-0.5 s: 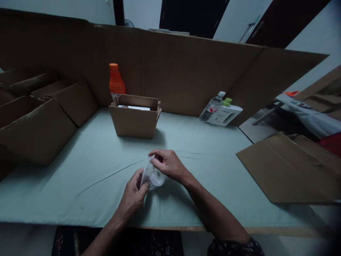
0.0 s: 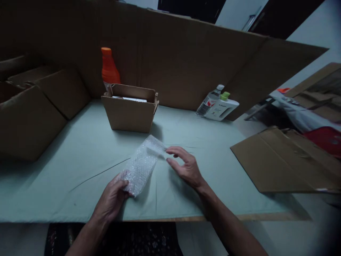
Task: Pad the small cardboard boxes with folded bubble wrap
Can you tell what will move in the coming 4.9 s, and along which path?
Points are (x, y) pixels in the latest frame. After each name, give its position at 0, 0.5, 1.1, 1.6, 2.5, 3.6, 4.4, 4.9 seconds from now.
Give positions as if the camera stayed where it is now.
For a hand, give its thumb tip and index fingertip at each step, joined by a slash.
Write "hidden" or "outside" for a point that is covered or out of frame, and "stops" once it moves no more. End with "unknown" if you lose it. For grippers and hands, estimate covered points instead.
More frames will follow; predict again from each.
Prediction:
clear bubble wrap strip: (143, 164) (141, 181) (145, 178) (153, 169) (153, 171) (151, 177) (144, 184) (142, 190)
left hand: (131, 180)/(131, 173) (127, 202)/(132, 190) (135, 200)/(139, 191) (139, 186)/(135, 168) (139, 185)/(145, 175) (137, 194)/(148, 180) (135, 184)/(126, 168) (140, 183)/(132, 166)
right hand: (169, 157)/(165, 152) (164, 140)/(161, 142) (152, 219)/(140, 195) (156, 185)/(154, 176) (157, 188)/(152, 184) (155, 191)/(151, 185) (150, 190)/(147, 185) (148, 194)/(148, 174)

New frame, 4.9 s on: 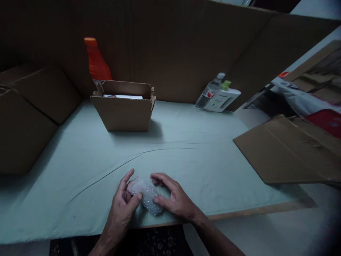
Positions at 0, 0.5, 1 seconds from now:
clear bubble wrap strip: (145, 196) (146, 184) (150, 184)
left hand: (142, 190)/(132, 169) (143, 187)/(136, 171) (133, 171)/(135, 154)
right hand: (152, 200)/(150, 178) (150, 184)/(150, 180) (152, 173)/(153, 171)

